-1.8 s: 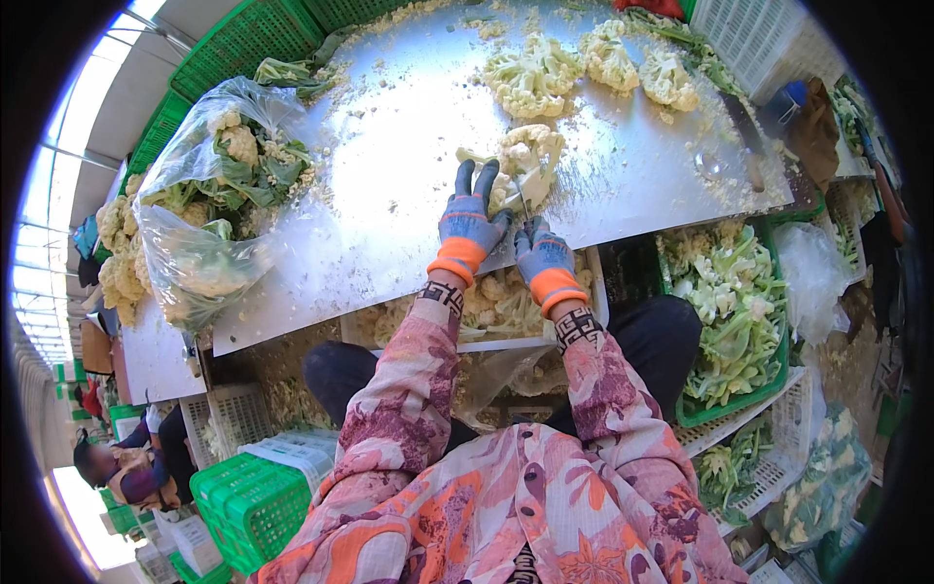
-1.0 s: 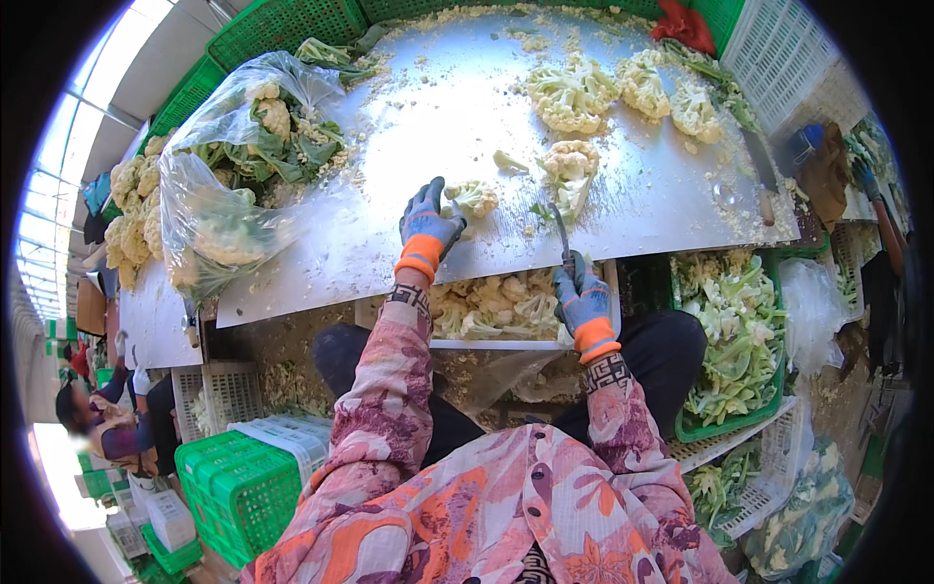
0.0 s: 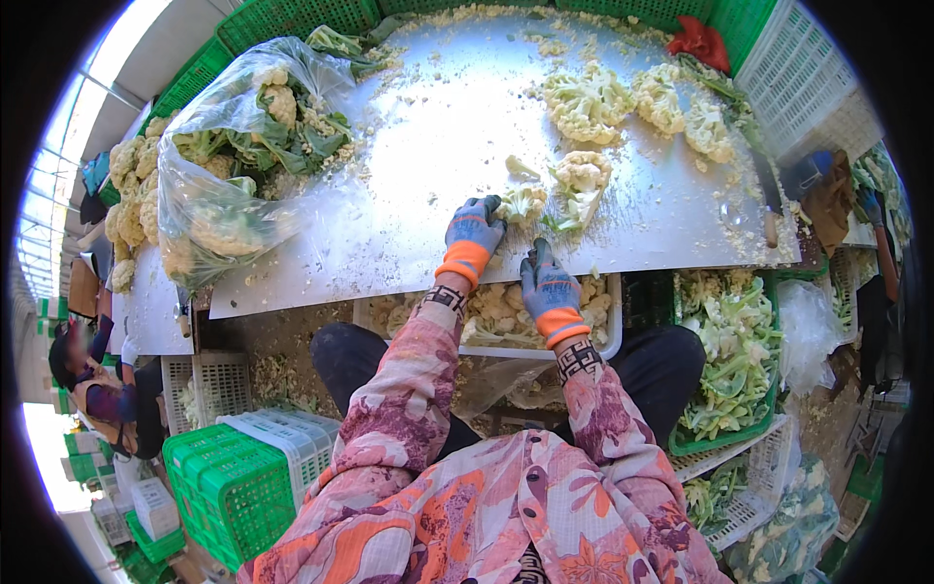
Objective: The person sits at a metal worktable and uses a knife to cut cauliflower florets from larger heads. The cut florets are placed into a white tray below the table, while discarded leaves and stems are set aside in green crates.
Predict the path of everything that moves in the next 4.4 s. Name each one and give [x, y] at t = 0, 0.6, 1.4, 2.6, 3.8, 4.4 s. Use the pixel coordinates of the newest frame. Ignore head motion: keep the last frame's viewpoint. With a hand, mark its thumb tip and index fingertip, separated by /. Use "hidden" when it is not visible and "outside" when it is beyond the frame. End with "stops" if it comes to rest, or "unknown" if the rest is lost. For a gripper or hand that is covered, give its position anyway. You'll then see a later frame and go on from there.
curved knife: [536, 234] [536, 253] [587, 307] [566, 261] [529, 228] [485, 241]
cauliflower section with stalk: [582, 180] [582, 180] [582, 180] [511, 210] [461, 221] [469, 220]
cauliflower floret: [521, 204] [506, 220] [566, 287] [576, 283] hidden hidden
pale green cauliflower stalk: hidden hidden hidden [547, 225] [563, 244] [563, 244]
left hand: [499, 221]/[494, 200] [486, 225]/[486, 213] [542, 288]/[541, 236] [512, 217]/[473, 206] [440, 218]/[438, 205] [449, 218]/[444, 206]
right hand: [524, 264]/[544, 242] [533, 284]/[546, 270] [572, 336]/[576, 329] [554, 303]/[572, 282] [523, 262]/[532, 248] [477, 267]/[489, 243]

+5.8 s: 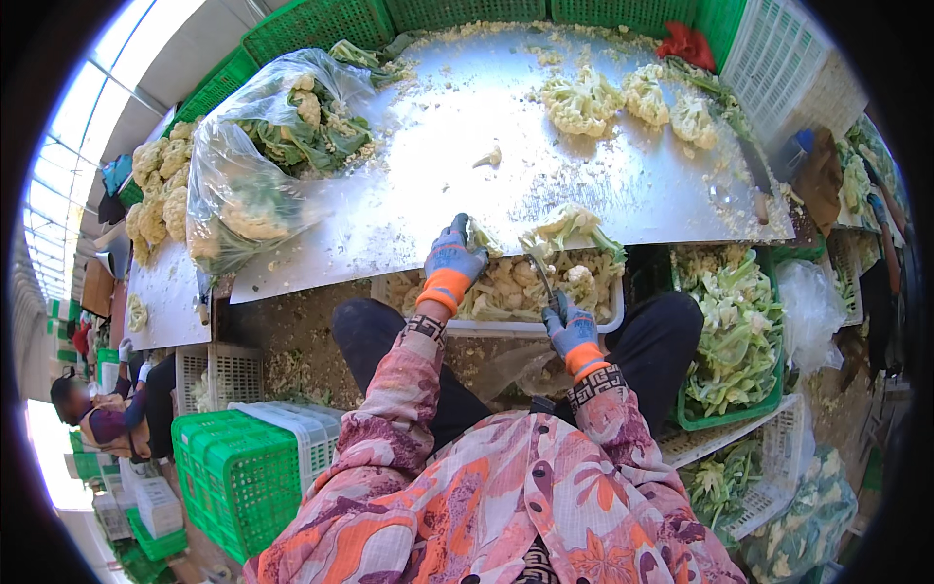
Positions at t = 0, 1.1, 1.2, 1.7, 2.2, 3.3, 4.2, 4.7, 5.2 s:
curved knife: [541, 274] [569, 253] [605, 245] [587, 184] [767, 264] [626, 239] [613, 244] [577, 310] [559, 301]
left hand: [483, 251]/[466, 218] [544, 253]/[560, 207] [543, 260]/[559, 230] [518, 313]/[538, 294] [542, 291]/[551, 272] [560, 310]/[577, 283] [506, 294]/[507, 262] [559, 301]/[539, 275] [547, 294]/[541, 273]
right hand: [544, 309]/[551, 300] [566, 277]/[578, 266] [593, 274]/[602, 262] [578, 220]/[594, 205] [749, 269]/[769, 272] [606, 266]/[615, 254] [596, 275]/[601, 259] [575, 328]/[583, 305] [565, 336]/[574, 313]

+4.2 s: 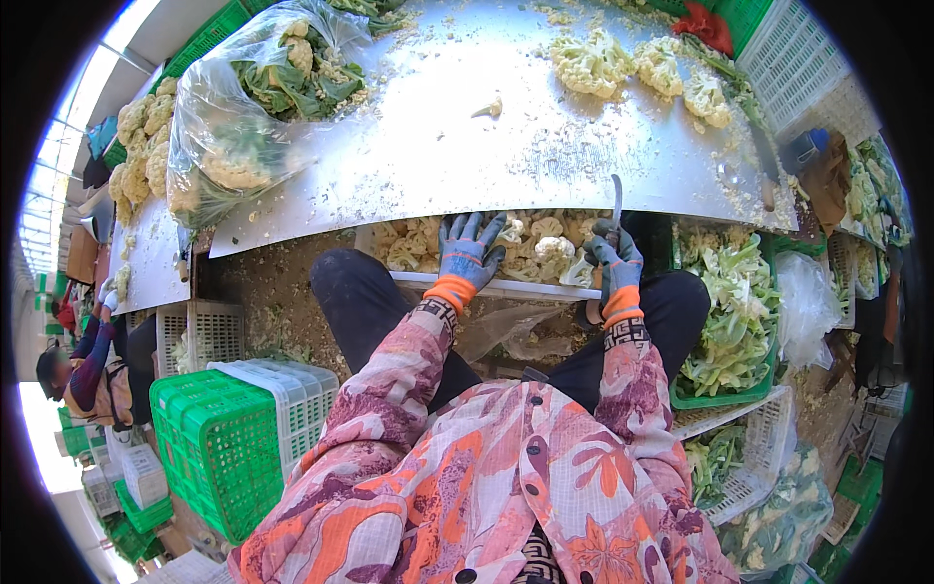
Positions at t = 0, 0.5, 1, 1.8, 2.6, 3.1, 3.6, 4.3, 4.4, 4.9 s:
curved knife: [616, 209] [573, 274] [554, 262] [560, 251] [556, 281] [552, 272] [571, 276] [635, 147] [625, 144] [633, 151]
small cauliflower sprig: [489, 108] [489, 108] [489, 108] [489, 108] [489, 108] [489, 108] [489, 108] [489, 108] [498, 120] [555, 205]
cauliflower floret: [555, 251] [557, 246] [563, 247] [573, 246] [558, 246] [556, 235] [562, 241] hidden hidden hidden
left hand: [500, 252]/[503, 218] [555, 263]/[535, 235] [542, 255]/[537, 233] [558, 252]/[554, 234] [540, 247]/[539, 238] [534, 246]/[532, 237] [536, 247]/[532, 237] [519, 148]/[509, 115] [505, 133]/[494, 101] [557, 231]/[566, 205]
right hand: [596, 239]/[602, 223] [570, 292]/[580, 269] [559, 300]/[570, 277] [572, 287]/[585, 262] [549, 314]/[563, 296] [558, 309]/[571, 283] [560, 298]/[573, 277] [614, 176]/[621, 164] [606, 171]/[613, 162] [611, 177]/[617, 167]

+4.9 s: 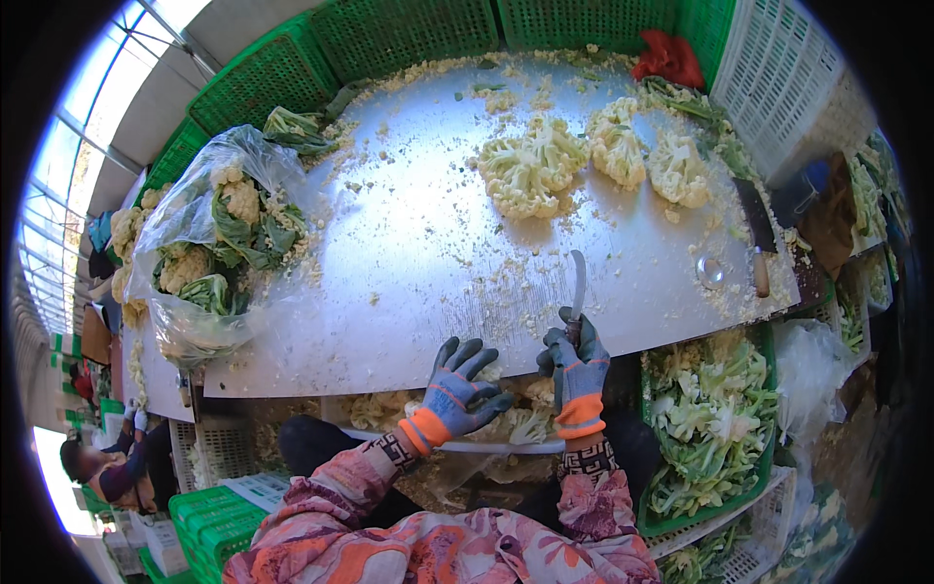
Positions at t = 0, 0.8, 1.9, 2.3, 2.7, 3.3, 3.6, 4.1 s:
curved knife: [579, 286] [550, 287] [519, 304] [510, 304] [496, 321] [481, 326] [503, 327] [445, 343]
large cauliflower section: [522, 178] [494, 258] [503, 282] [504, 279] [503, 280] [469, 287] [483, 305] [497, 305]
cauliflower floret: hidden hidden hidden hidden hidden [436, 271] [429, 281] [434, 307]
left hand: [498, 395]/[504, 368] [479, 265]/[455, 227] [496, 276]/[490, 245] [492, 279]/[483, 252] [490, 275]/[479, 250] [417, 266]/[428, 263] [425, 271]/[414, 270] [420, 332]/[413, 306]
right hand: [551, 331]/[562, 310] [529, 333]/[539, 312] [504, 331]/[503, 321] [494, 332]/[494, 323] [484, 346]/[489, 338] [475, 360]/[494, 342] [510, 361]/[528, 338] [440, 370]/[451, 336]

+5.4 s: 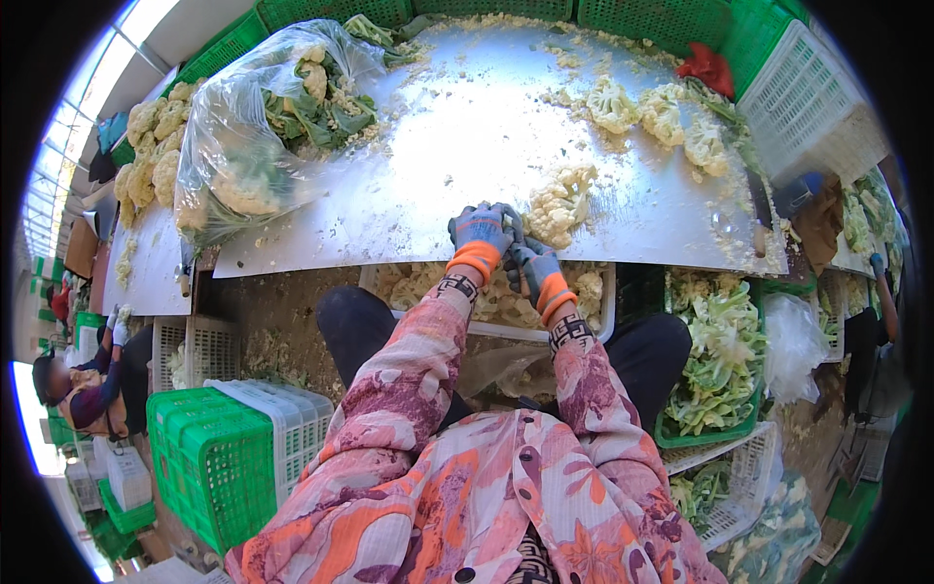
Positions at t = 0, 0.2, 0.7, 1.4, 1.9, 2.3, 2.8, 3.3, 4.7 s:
curved knife: [517, 229] [532, 236] [544, 319] [587, 284] [571, 225] [562, 222] [562, 243] [530, 221] [526, 190]
large cauliflower section: [560, 206] [560, 206] [560, 206] [560, 206] [575, 196] [576, 194] stops
cauliflower floret: hidden hidden hidden hidden hidden hidden [498, 201] [513, 203] [519, 187]
left hand: [511, 232]/[504, 213] [487, 238]/[474, 220] [450, 286]/[441, 262] [518, 264]/[523, 246] [565, 228]/[558, 193] [559, 229]/[552, 191] [486, 202]/[482, 186] [513, 231]/[503, 204] [507, 188]/[509, 171]
right hand: [518, 245]/[514, 244] [534, 256]/[525, 251] [545, 349]/[542, 333] [575, 316]/[583, 297] [563, 253]/[575, 235] [560, 250]/[569, 240] [565, 279]/[572, 261] [530, 253]/[538, 235] [522, 215]/[534, 201]

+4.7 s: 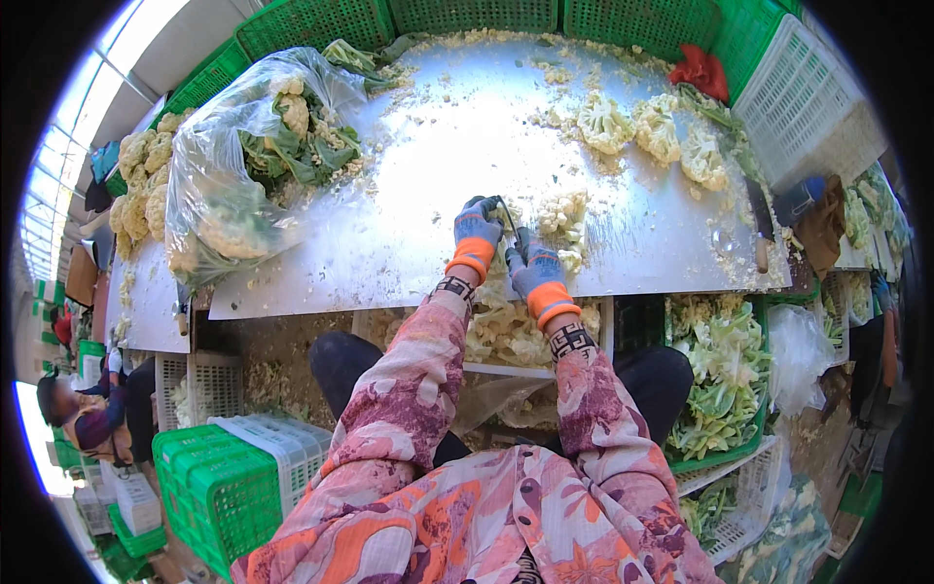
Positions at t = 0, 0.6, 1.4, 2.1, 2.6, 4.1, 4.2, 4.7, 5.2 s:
curved knife: [511, 222] [502, 221] [515, 270] [536, 280] [524, 232] [503, 287] [505, 284] [583, 272] [564, 241]
cauliflower floret: [505, 218] [499, 212] [521, 218] [468, 268] [423, 309] hidden hidden hidden hidden
left hand: [492, 219]/[493, 201] [488, 218]/[487, 199] [497, 223]/[506, 185] [478, 305]/[487, 283] [424, 326]/[415, 319] [492, 264]/[444, 235] [493, 266]/[462, 233] [551, 235]/[542, 183] [556, 234]/[546, 199]
right hand: [508, 250]/[520, 232] [501, 252]/[515, 231] [519, 302]/[529, 286] [529, 316]/[539, 294] [515, 272]/[529, 242] [470, 338]/[483, 315] [475, 331]/[487, 316] [559, 294]/[561, 288] [550, 260]/[561, 267]

